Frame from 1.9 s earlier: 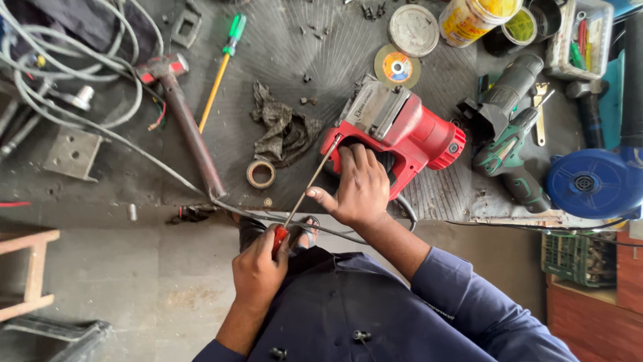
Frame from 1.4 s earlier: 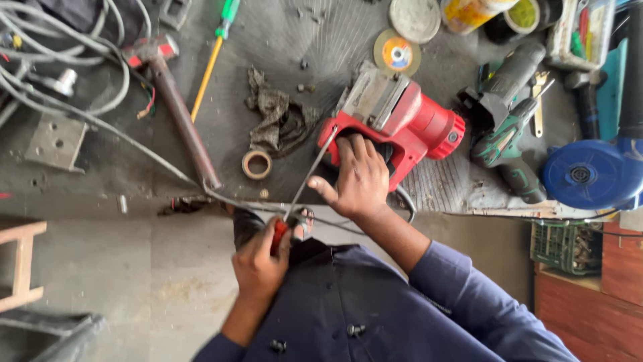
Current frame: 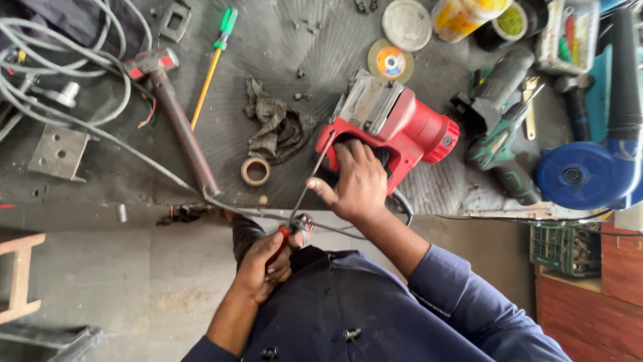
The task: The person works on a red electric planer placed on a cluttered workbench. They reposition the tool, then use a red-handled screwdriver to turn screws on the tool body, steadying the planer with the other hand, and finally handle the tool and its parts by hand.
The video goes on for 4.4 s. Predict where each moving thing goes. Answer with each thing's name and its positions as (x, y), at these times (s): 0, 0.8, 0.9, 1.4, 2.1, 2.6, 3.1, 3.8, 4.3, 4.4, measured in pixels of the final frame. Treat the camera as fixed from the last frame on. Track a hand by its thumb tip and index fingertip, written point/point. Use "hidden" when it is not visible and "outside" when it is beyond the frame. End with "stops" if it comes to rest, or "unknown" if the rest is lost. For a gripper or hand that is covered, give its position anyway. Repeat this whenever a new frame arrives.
red-handled screwdriver: (299, 202) (288, 208) (289, 210) (291, 205) (294, 198) (295, 204) (281, 219) (388, 162) (387, 187) (386, 188)
left hand: (274, 230)/(292, 241) (266, 237)/(293, 234) (271, 237)/(292, 237) (262, 235)/(285, 231) (282, 239)/(275, 239) (296, 239)/(287, 253) (276, 261)/(263, 261) (294, 1)/outside outside outside
right hand: (304, 183)/(337, 147) (297, 183)/(332, 151) (294, 189)/(332, 151) (297, 187)/(334, 152) (296, 191)/(334, 153) (296, 192)/(334, 155) (312, 174)/(334, 144) (376, 191)/(366, 190) (353, 183)/(358, 198) (356, 182)/(357, 199)

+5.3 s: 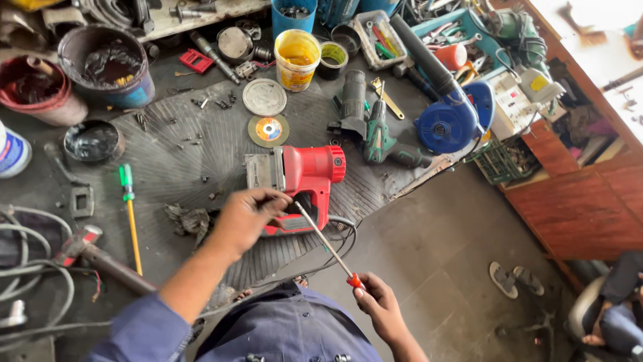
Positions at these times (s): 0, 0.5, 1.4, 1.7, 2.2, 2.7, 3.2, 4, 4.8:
red-handled screwdriver: (336, 255) (352, 253) (337, 277) (330, 284) (331, 273) (335, 270) (343, 260) (355, 243) (354, 244)
small screw: (294, 201) (309, 209) (324, 223) (318, 215) (322, 202) hidden hidden hidden hidden
left hand: (285, 203)/(290, 200) (306, 204)/(315, 211) (322, 214)/(327, 221) (322, 226)/(327, 231) (324, 228)/(329, 235) (306, 247)/(309, 224) (309, 231)/(329, 210) (324, 224)/(345, 200) (331, 224)/(344, 199)
right hand: (356, 291)/(350, 284) (375, 285)/(375, 276) (347, 316)/(348, 305) (338, 320)/(334, 310) (339, 312)/(332, 306) (334, 308)/(341, 302) (349, 295)/(346, 295) (364, 274)/(363, 273) (365, 273)/(368, 272)

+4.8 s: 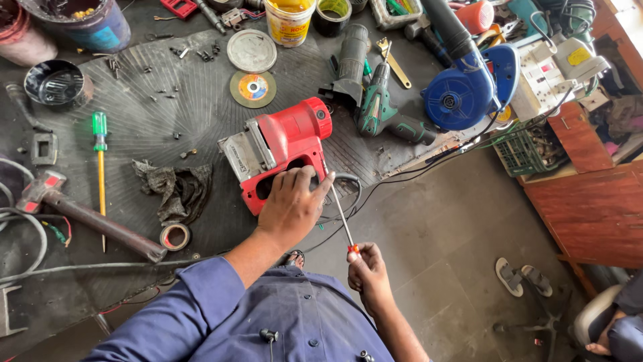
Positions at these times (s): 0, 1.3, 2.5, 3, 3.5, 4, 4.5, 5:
left hand: (317, 198)/(332, 172) (337, 200)/(336, 203) (333, 201)/(332, 204) (335, 199)/(332, 201) (300, 133)/(286, 94) stops
right hand: (353, 254)/(357, 253) (351, 264)/(369, 254) (348, 263)/(366, 244) (353, 255)/(366, 244) (356, 246)/(358, 239) (362, 246)/(368, 243) (366, 249)/(366, 243) (363, 249)/(345, 249)

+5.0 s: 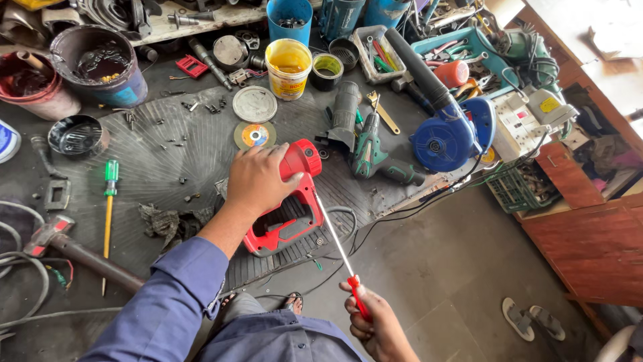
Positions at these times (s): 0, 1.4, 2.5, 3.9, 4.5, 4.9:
right hand: (361, 290)/(343, 290) (355, 294)/(359, 285) (360, 286)/(376, 277) (358, 295)/(352, 285) (359, 285)/(375, 276) (358, 285)/(359, 274)

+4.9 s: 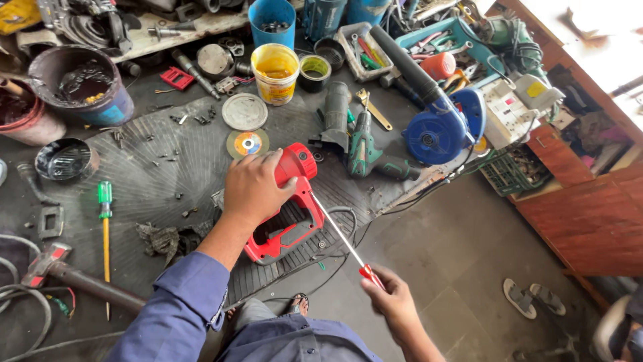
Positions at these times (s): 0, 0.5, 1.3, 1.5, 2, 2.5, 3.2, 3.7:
red-handled screwdriver: (352, 249) (340, 251) (356, 244) (353, 245) (352, 235) (365, 249) (403, 284) (403, 261)
left hand: (294, 180)/(279, 151) (289, 182)/(277, 152) (298, 180)/(274, 144) (301, 180)/(281, 148) (300, 178)/(282, 148) (134, 154)/(133, 145) (139, 153)/(140, 157) (128, 163)/(128, 169)
right hand: (363, 283)/(362, 271) (361, 279)/(352, 278) (369, 271)/(376, 266) (366, 269)/(373, 275) (376, 252)/(369, 275) (376, 269)/(365, 279) (402, 316)/(396, 315) (441, 278)/(451, 265)

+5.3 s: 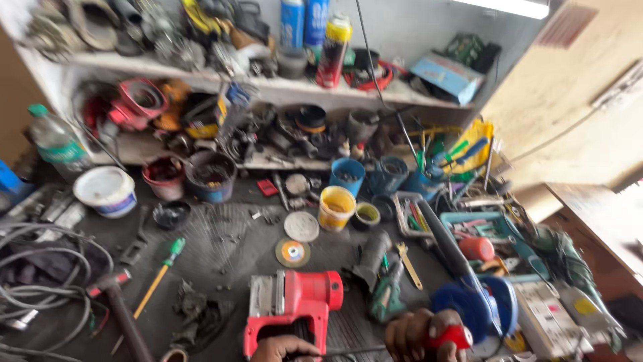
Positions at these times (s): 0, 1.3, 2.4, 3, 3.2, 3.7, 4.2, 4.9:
red-handled screwdriver: (387, 348) (401, 361) outside (336, 308) (311, 309) (347, 347) outside hidden
right hand: (450, 331)/(429, 318) (482, 356)/(453, 342) (493, 361)/(459, 354) (349, 324)/(331, 310) (320, 320)/(300, 309) outside/(334, 337) outside/(335, 361) outside/(332, 361)

